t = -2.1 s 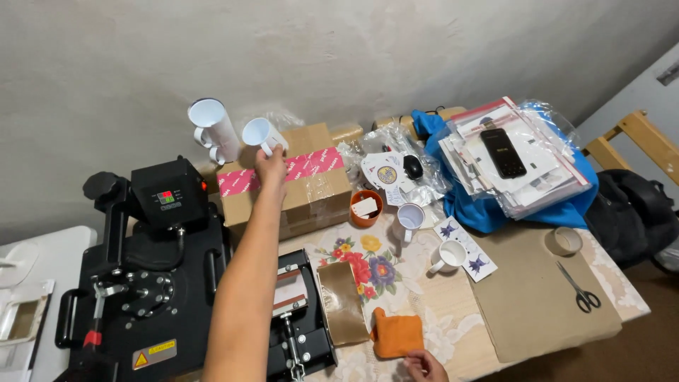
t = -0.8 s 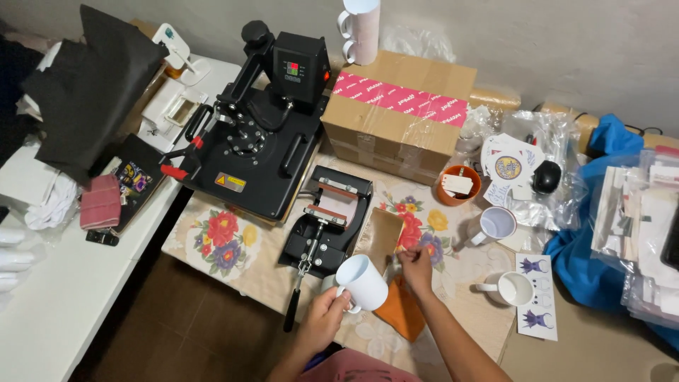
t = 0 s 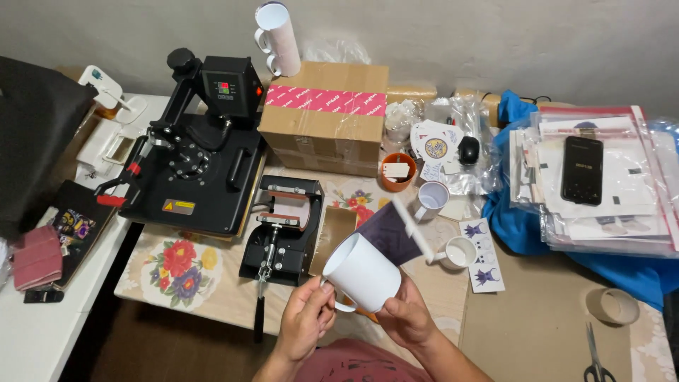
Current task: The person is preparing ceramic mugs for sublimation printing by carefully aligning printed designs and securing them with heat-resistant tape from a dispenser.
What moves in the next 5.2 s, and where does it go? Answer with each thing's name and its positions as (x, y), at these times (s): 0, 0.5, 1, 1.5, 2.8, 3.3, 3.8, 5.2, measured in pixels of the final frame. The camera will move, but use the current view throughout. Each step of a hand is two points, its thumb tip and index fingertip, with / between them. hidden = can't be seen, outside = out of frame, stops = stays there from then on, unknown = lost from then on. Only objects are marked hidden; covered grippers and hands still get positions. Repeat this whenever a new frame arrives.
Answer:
white ceramic mug: (362, 274) (381, 281) (386, 270) (384, 264) (364, 254) (335, 300) (322, 290) (383, 268)
printed transfer paper with white back: (396, 233) (386, 284) (393, 273) (394, 276) (369, 258) (341, 304) (328, 292) hidden
brown heat-resistant wrap sheet: (334, 236) (334, 236) (334, 236) (334, 236) (334, 236) (333, 239) (340, 230) (391, 286)
left hand: (329, 284)/(330, 307) (349, 284)/(359, 298) (360, 273)/(363, 299) (372, 276)/(360, 303) (344, 257)/(349, 270) (330, 315)/(317, 326) (315, 304)/(307, 314) (380, 282)/(368, 274)
right hand: (386, 302)/(367, 261) (369, 314)/(397, 250) (388, 310)/(378, 279) (383, 285)/(401, 231) (389, 227)/(400, 214) (344, 236)/(362, 206) (352, 217)/(353, 214) (388, 284)/(383, 264)

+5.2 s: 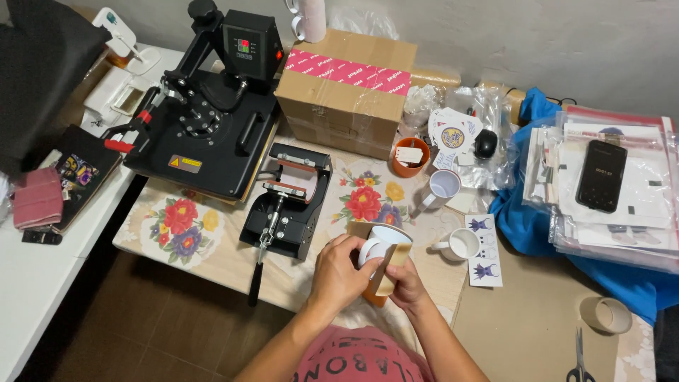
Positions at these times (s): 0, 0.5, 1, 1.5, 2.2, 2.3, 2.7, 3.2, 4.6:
white ceramic mug: (382, 249) (383, 253) (372, 257) (308, 243) (240, 224) (242, 223) (281, 220) (315, 217) (328, 194)
brown heat-resistant wrap sheet: (388, 267) (389, 268) (358, 271) (207, 241) (102, 209) (104, 203) (163, 184) (234, 169) (257, 180)
left hand: (378, 261)/(367, 253) (388, 268)/(369, 254) (366, 262)/(351, 256) (289, 252)/(284, 235) (235, 231)/(241, 213) (237, 227)/(243, 213) (253, 177)/(252, 166) (269, 90)/(253, 62) (241, 300)/(240, 294)
right hand: (385, 266)/(382, 246) (386, 266)/(378, 244) (378, 271)/(366, 247) (323, 243)/(322, 232) (203, 249)/(260, 209) (214, 243)/(261, 207) (275, 219)/(306, 207) (310, 214)/(337, 204) (320, 201)/(335, 186)

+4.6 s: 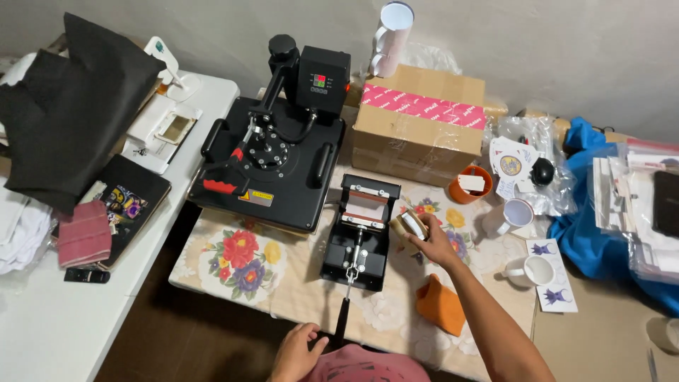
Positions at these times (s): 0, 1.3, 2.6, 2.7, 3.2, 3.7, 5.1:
white ceramic mug: (411, 227) (379, 210) (366, 201) stops
brown heat-resistant wrap sheet: (403, 228) (376, 204) hidden hidden hidden hidden hidden
orange cloth: (440, 306) (440, 306) (441, 303) (442, 306) (388, 256) (393, 246) (377, 259)
black mug press lever: (342, 320) (342, 320) (364, 220) stops
left hand: (326, 339)/(320, 332) (357, 331)/(343, 321) (374, 205)/(368, 218) (375, 202)/(369, 219) (375, 209)/(374, 225) stops
right hand: (407, 235)/(415, 219) (384, 219)/(389, 217) (443, 306)/(456, 286) (444, 308)/(450, 302) (385, 267)/(407, 244) (364, 260)/(368, 249) (347, 287)/(366, 267)

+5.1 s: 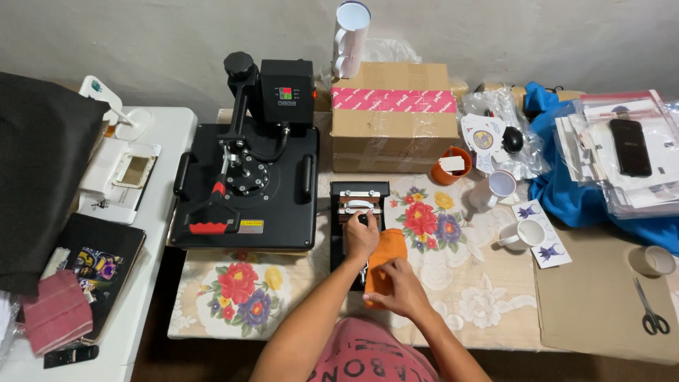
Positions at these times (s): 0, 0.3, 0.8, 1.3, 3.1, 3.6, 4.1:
orange cloth: (385, 261) (384, 286) (378, 277) (378, 276) (379, 267) (386, 268) (386, 268)
right hand: (363, 296)/(374, 271) (371, 291)/(373, 241) (369, 277)/(373, 259) (372, 276)/(372, 257) (369, 290)/(371, 257) unknown

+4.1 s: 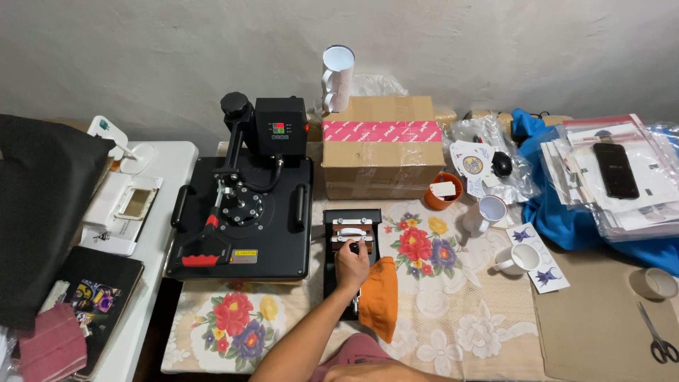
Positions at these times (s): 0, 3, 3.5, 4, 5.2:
orange cloth: (379, 298) (379, 298) (379, 298) (383, 283) (381, 286)

